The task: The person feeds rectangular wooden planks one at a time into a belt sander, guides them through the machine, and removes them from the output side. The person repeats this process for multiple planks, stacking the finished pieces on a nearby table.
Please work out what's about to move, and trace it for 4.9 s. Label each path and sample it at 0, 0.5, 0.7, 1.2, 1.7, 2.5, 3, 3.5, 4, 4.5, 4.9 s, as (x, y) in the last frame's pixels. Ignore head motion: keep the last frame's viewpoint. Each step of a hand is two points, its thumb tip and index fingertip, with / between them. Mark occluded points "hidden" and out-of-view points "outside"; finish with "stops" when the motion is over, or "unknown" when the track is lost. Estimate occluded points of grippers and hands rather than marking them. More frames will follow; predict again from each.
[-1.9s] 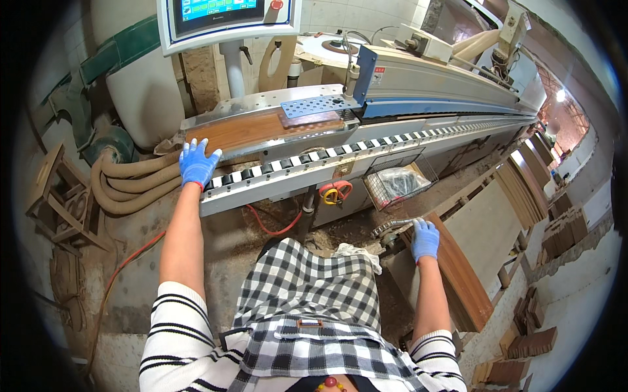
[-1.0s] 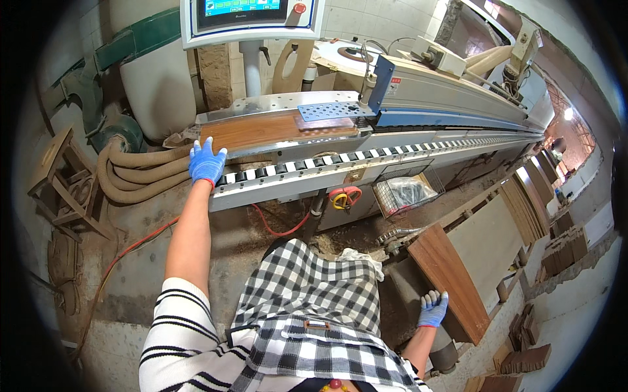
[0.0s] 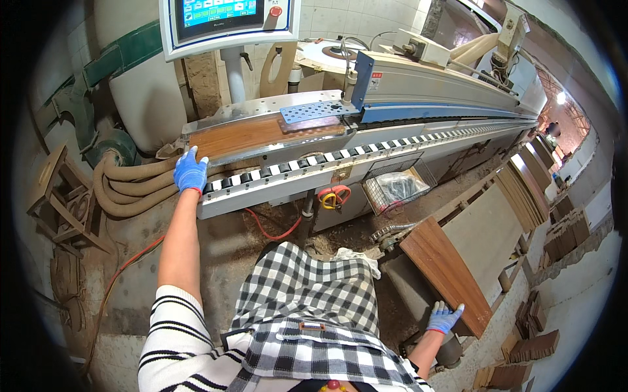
brown wooden plank: (265, 132) (273, 132) (280, 130) (320, 125) (343, 123) hidden hidden hidden hidden hidden hidden
brown wooden plank: (448, 274) (448, 275) (448, 275) (442, 278) (339, 199) (262, 136) stops
brown wooden plank: hidden hidden hidden (459, 270) (459, 270) (459, 270) (452, 273) (450, 273) (446, 274) stops
left hand: (204, 159)/(194, 147) (213, 156)/(202, 146) (223, 154)/(211, 144) (253, 151)/(240, 136) (260, 205)/(252, 169) (224, 157)/(209, 143) (223, 156)/(208, 143) (219, 157)/(206, 145) (214, 159)/(204, 146) (201, 161)/(193, 150) (202, 160)/(194, 149)
right hand: (465, 305)/(449, 301) (467, 308)/(453, 306) (465, 310)/(451, 308) (467, 321)/(459, 317) (398, 235)/(390, 227) (408, 241)/(412, 226) (408, 253)/(407, 241) (454, 292)/(440, 290) (448, 293)/(434, 290) (452, 296)/(437, 292) (460, 304)/(447, 299)

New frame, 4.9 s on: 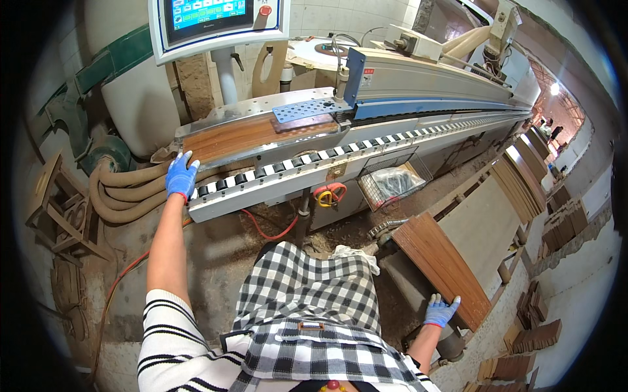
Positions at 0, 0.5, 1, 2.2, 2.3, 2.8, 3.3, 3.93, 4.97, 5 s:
brown wooden plank: (258, 133) (268, 131) (304, 124) hidden hidden hidden hidden hidden hidden hidden
brown wooden plank: (444, 269) (445, 270) (439, 270) (254, 148) (251, 141) (252, 134) stops
left hand: (197, 162)/(189, 152) (207, 159)/(200, 149) (245, 148)/(234, 134) (211, 170)/(198, 154) (212, 164)/(197, 150) (214, 159)/(198, 147) (209, 160)/(197, 149) (208, 160)/(192, 149) (196, 163)/(185, 154) (198, 163)/(187, 153)
right hand: (461, 298)/(447, 294) (467, 308)/(456, 301) (467, 308)/(458, 304) (378, 224)/(381, 213) (394, 231)/(400, 215) (409, 241)/(407, 229) (434, 278)/(421, 277) (445, 285)/(433, 283) (461, 299)/(447, 295) (463, 300)/(448, 295)

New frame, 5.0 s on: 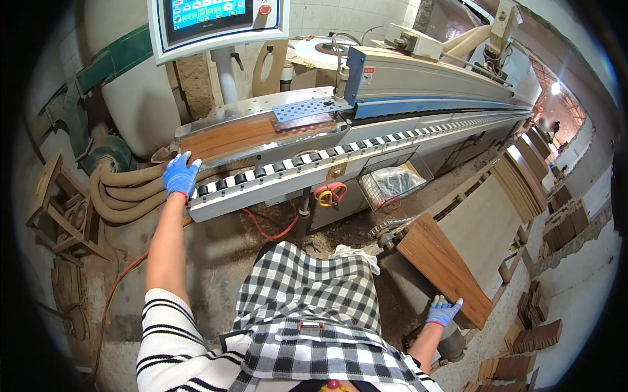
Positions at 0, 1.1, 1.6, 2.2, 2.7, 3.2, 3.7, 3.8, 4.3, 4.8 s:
brown wooden plank: (255, 133) (336, 121) (336, 121) hidden hidden hidden hidden hidden hidden hidden
brown wooden plank: (447, 269) (441, 267) (330, 193) (256, 147) (252, 132) (250, 131) (253, 132) (253, 132) (249, 135) (248, 135)
brown wooden plank: hidden hidden (454, 267) (454, 267) (456, 270) (460, 273) (451, 277) (445, 274) (441, 270) (441, 269)
left hand: (198, 162)/(187, 153) (239, 158)/(228, 142) (248, 206)/(244, 172) (193, 173)/(184, 156) (196, 161)/(185, 148) (196, 162)/(183, 150) (198, 161)/(186, 149) (196, 162)/(185, 150) (193, 164)/(180, 153) (192, 164)/(177, 154)
right hand: (463, 300)/(449, 295) (462, 307)/(458, 304) (375, 220)/(365, 214) (355, 218)/(357, 206) (411, 236)/(407, 222) (398, 263)/(402, 253) (443, 285)/(433, 286) (436, 285)/(427, 285) (442, 290)/(431, 286) (450, 295)/(437, 291)

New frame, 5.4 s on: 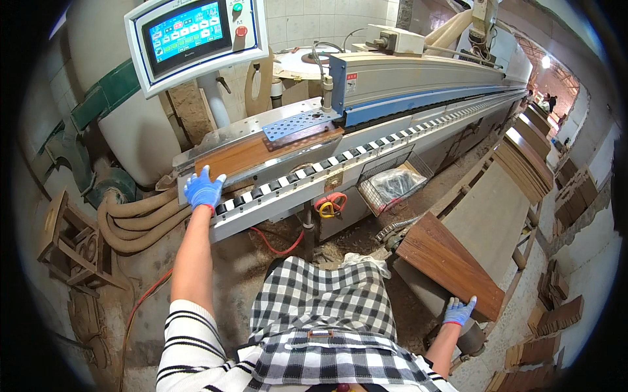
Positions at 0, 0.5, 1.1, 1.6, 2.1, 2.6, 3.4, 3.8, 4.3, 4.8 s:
brown wooden plank: (267, 149) (307, 137) (329, 135) hidden hidden hidden hidden hidden hidden hidden
brown wooden plank: (451, 265) (445, 266) (292, 211) (238, 173) (237, 155) (235, 156) (238, 158) (243, 155) (248, 155) (265, 149)
left hand: (223, 178)/(205, 167) (243, 175)/(226, 158) (244, 231)/(235, 200) (210, 201)/(194, 184) (215, 184)/(198, 170) (212, 185)/(197, 173) (203, 188)/(189, 177) (198, 189)/(184, 179) (197, 189)/(183, 178) (217, 180)/(204, 169)
right hand: (476, 297)/(463, 296) (470, 295)/(464, 294) (344, 217)/(337, 215) (372, 223)/(371, 215) (414, 233)/(411, 220) (410, 271)/(413, 261) (456, 282)/(444, 281) (462, 286)/(446, 284) (472, 294)/(457, 291) (477, 303)/(468, 300)

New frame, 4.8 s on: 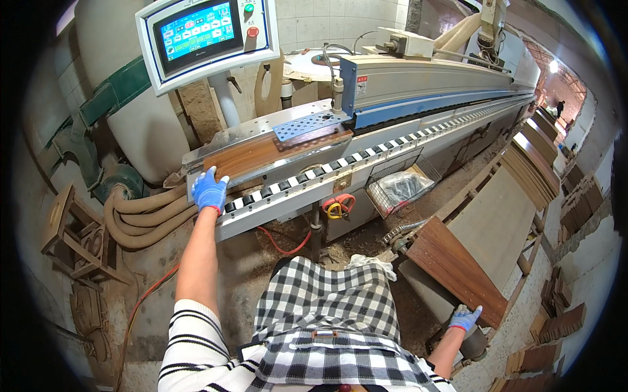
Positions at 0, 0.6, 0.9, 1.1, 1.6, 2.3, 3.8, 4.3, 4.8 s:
brown wooden plank: (278, 148) (318, 139) (318, 139) (318, 139) hidden hidden hidden hidden hidden
brown wooden plank: (457, 270) (441, 259) (366, 210) (309, 201) (259, 172) (258, 154) (259, 155) (260, 155) (279, 149)
brown wooden plank: hidden (446, 281) (446, 281) (446, 281) (446, 281) (466, 270) (457, 270) stops
left hand: (227, 178)/(214, 168) (247, 181)/(236, 162) (258, 214)/(248, 182) (252, 227)/(243, 197) (221, 199)/(206, 182) (223, 182)/(206, 172) (207, 188)/(194, 179) (207, 187)/(195, 178) (229, 177)/(217, 168)
right hand: (481, 309)/(472, 305) (469, 293)/(466, 291) (420, 244)/(414, 239) (361, 213)/(355, 210) (366, 228)/(362, 220) (420, 238)/(417, 227) (464, 293)/(450, 291) (478, 302)/(466, 296) (480, 305)/(468, 300)

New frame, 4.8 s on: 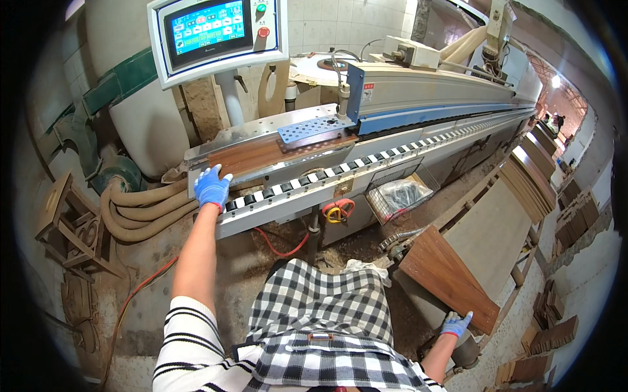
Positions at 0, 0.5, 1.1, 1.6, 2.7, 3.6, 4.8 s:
brown wooden plank: (283, 151) (322, 141) (344, 141) hidden hidden hidden hidden
brown wooden plank: (451, 278) (445, 281) (315, 214) (258, 176) (258, 155) (262, 156) (285, 149)
left hand: (230, 176)/(219, 166) (256, 170)/(244, 155) (258, 227)/(250, 194) (220, 203)/(206, 183) (224, 181)/(208, 169) (209, 185)/(197, 174) (227, 178)/(215, 167)
right hand: (473, 314)/(461, 309) (469, 315)/(463, 311) (374, 230)/(368, 224) (362, 226)/(357, 216) (410, 284)/(414, 273) (466, 307)/(455, 302) (475, 325)/(468, 320)

